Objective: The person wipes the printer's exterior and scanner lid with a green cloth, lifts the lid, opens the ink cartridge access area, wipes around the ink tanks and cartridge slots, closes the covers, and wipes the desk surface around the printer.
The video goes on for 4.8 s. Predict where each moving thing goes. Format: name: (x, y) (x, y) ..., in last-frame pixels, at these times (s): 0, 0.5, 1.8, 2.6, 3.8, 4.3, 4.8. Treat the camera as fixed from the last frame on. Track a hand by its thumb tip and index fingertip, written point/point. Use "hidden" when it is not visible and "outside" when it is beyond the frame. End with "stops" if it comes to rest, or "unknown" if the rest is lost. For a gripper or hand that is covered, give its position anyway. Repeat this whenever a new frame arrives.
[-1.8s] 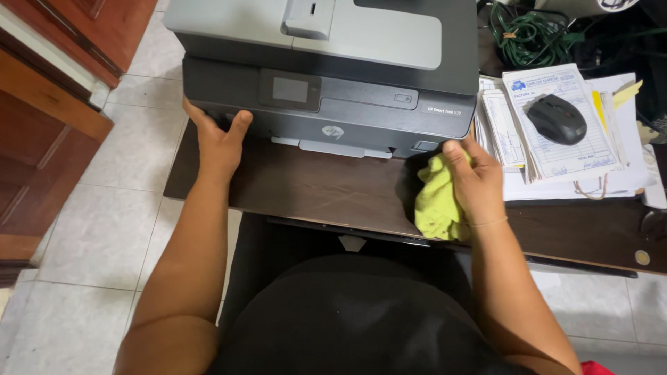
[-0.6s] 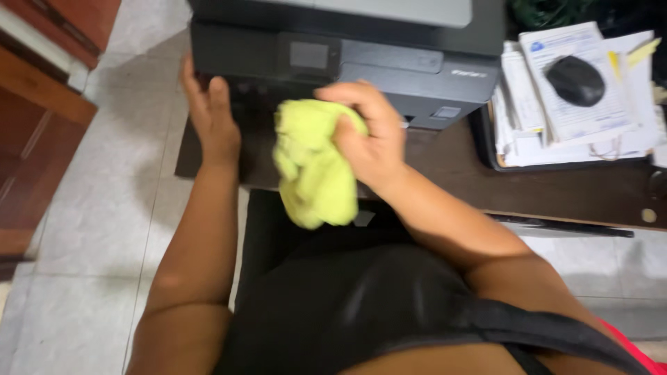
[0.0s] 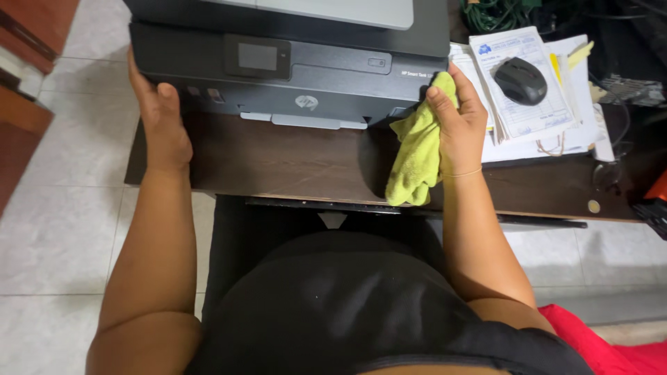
green cloth: (419, 151) (410, 151) (455, 199) (274, 149) (290, 143) (341, 180) (322, 129)
dark gray printer front door: (304, 96) (299, 92) (290, 145) (284, 140) (290, 143) (286, 145) (281, 144)
left hand: (165, 92)/(138, 45) (172, 94)/(138, 47) (151, 136)/(141, 127) (165, 139)/(154, 127) (168, 144)/(152, 134) (165, 141)/(151, 134) (169, 141)/(157, 135)
right hand: (433, 90)/(445, 62) (436, 87)/(447, 61) (467, 149)/(481, 140) (275, 165)/(257, 134) (257, 166)/(240, 145) (340, 147)/(337, 147) (320, 131)/(325, 100)

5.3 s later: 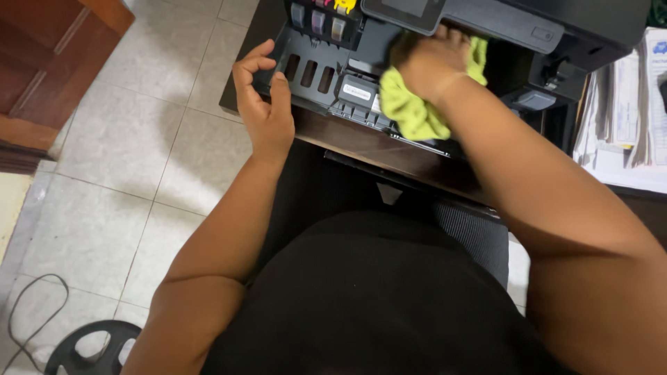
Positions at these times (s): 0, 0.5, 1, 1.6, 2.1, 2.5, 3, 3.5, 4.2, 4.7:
green cloth: (417, 102) (399, 99) (413, 99) (376, 88) (424, 111) (395, 97) (388, 100) (426, 118) (379, 98) (319, 109)
dark gray printer front door: (391, 104) (385, 105) (388, 107) (399, 115) (397, 117) (389, 112) (391, 113) (396, 112) (395, 112) (404, 116)
left hand: (280, 77)/(272, 64) (276, 80)/(270, 66) (278, 81)/(274, 67) (282, 83)/(281, 68) (282, 86)/(281, 71) (279, 86)/(278, 72) (283, 84)/(282, 69) (282, 81)/(281, 67) (281, 81)/(278, 66) (285, 81)/(267, 52)
right hand: (401, 59)/(417, 49) (389, 71)/(378, 43) (414, 57)/(436, 34) (377, 46)/(378, 45) (439, 84)/(448, 72) (401, 58)/(405, 66) (384, 54)/(384, 60) (427, 95)/(409, 85) (349, 100)/(356, 66) (310, 78)/(307, 59)

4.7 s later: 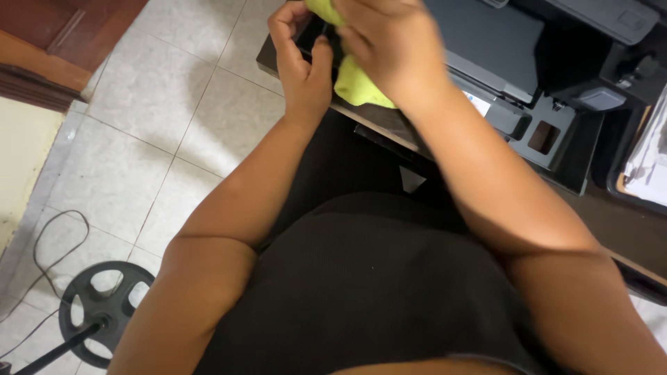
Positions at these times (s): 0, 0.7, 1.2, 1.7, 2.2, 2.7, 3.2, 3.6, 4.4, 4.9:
green cloth: (356, 73) (362, 76) (377, 95) (352, 91) (441, 160) (625, 196) (582, 210) (580, 213) outside outside
dark gray printer front door: (443, 92) (446, 89) (445, 91) (452, 91) (471, 95) stops
black ink tank cap: (631, 71) (631, 71) (631, 71) (631, 71) (631, 71) (631, 71) (633, 69) (638, 78) outside outside
left hand: (322, 41)/(308, 6) (325, 49)/(315, 5) (327, 43)/(320, 10) (307, 33)/(312, 5) (311, 31)/(314, 6) (508, 104)/(530, 73) (637, 87)/(645, 53) (632, 94)/(630, 68) (616, 135)/(597, 113) (623, 220)/(589, 195)
right hand: (351, 37)/(351, 15) (341, 29)/(343, 25) (350, 58)/(335, 56) (327, 50)/(328, 28) (438, 143)/(436, 119) outside (605, 213)/(615, 205) (600, 215)/(615, 205) outside (652, 112)/(644, 66)

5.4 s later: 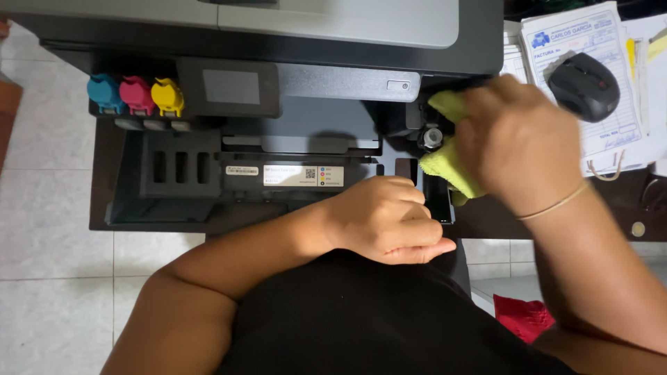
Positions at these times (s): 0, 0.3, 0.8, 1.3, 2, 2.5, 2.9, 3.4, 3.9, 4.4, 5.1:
green cloth: (450, 151) (469, 141) (605, 153) (493, 145) (474, 182) (480, 187) (474, 157) (467, 170) (487, 155) (465, 164) (469, 161)
left hand: (449, 249)/(410, 239) (450, 256)/(408, 245) (452, 219)/(421, 220) (438, 184)/(435, 162) (430, 181)/(432, 159) (430, 180)/(431, 162) (435, 180)/(435, 161) (433, 179)/(432, 163) stops
right hand: (470, 117)/(471, 106) (497, 109)/(505, 109) (656, 110)/(636, 107) (496, 141)/(493, 112) (459, 148)/(444, 106) (493, 138)/(479, 116) (490, 146)/(485, 108) (485, 142)/(474, 116) (520, 123)/(503, 105) (488, 155)/(472, 128) (512, 143)/(492, 125)

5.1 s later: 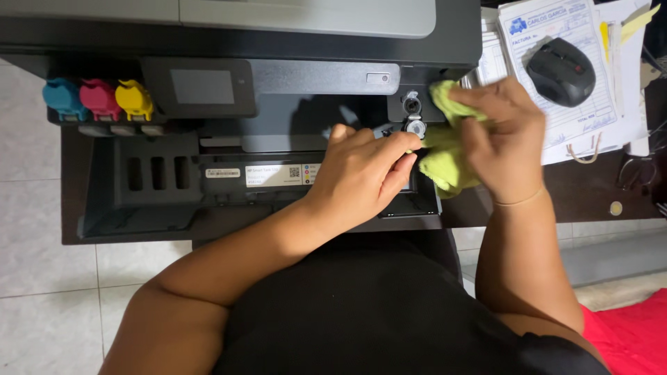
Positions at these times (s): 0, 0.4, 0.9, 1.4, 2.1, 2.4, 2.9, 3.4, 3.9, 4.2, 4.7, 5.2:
green cloth: (450, 144) (448, 152) (450, 157) (440, 151) (451, 142) (445, 146) (437, 147) (440, 152) (450, 153) (441, 156) (460, 177) (454, 178)
left hand: (414, 159)/(414, 149) (414, 160)/(413, 149) (414, 162)/(413, 153) (404, 169)/(413, 153) (401, 168)/(410, 154) (401, 170)/(410, 154) (401, 169)/(410, 155) (403, 172)/(414, 154) (402, 171)/(413, 155) (404, 169)/(414, 152) (413, 155)/(416, 135) (422, 140)/(427, 122)
right hand: (491, 124)/(470, 107) (490, 134)/(464, 115) (460, 135)/(453, 105) (442, 132)/(406, 110) (487, 121)/(467, 98) (465, 119)/(443, 97) (463, 132)/(447, 113) (467, 124)/(450, 98) (487, 114)/(466, 90) (478, 127)/(460, 108) (508, 174)/(492, 163) (491, 188)/(481, 171)

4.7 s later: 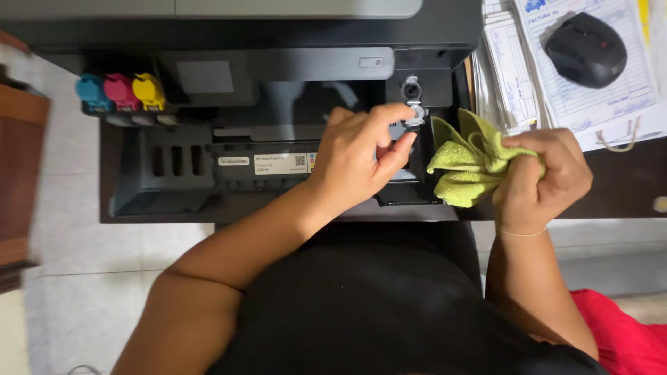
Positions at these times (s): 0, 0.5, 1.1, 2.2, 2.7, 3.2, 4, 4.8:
green cloth: (474, 161) (468, 164) (468, 166) (462, 164) (462, 163) (463, 163) (492, 161) (493, 213)
black ink tank cap: (414, 115) (457, 111) (470, 118) (444, 85) (443, 82) (437, 83) (416, 143) (416, 143)
left hand: (414, 138)/(411, 116) (422, 122)/(420, 101) (440, 139)/(438, 91) (423, 97)/(428, 80) (419, 94)/(432, 79) (418, 98)/(431, 79) (183, 168)/(149, 143) (71, 177)/(112, 110)
right hand: (529, 156)/(509, 145) (512, 174)/(498, 155) (510, 171)/(497, 153) (507, 171)/(492, 153) (509, 170)/(495, 150) (509, 168)/(494, 149) (548, 160)/(540, 144) (551, 199)/(537, 187)

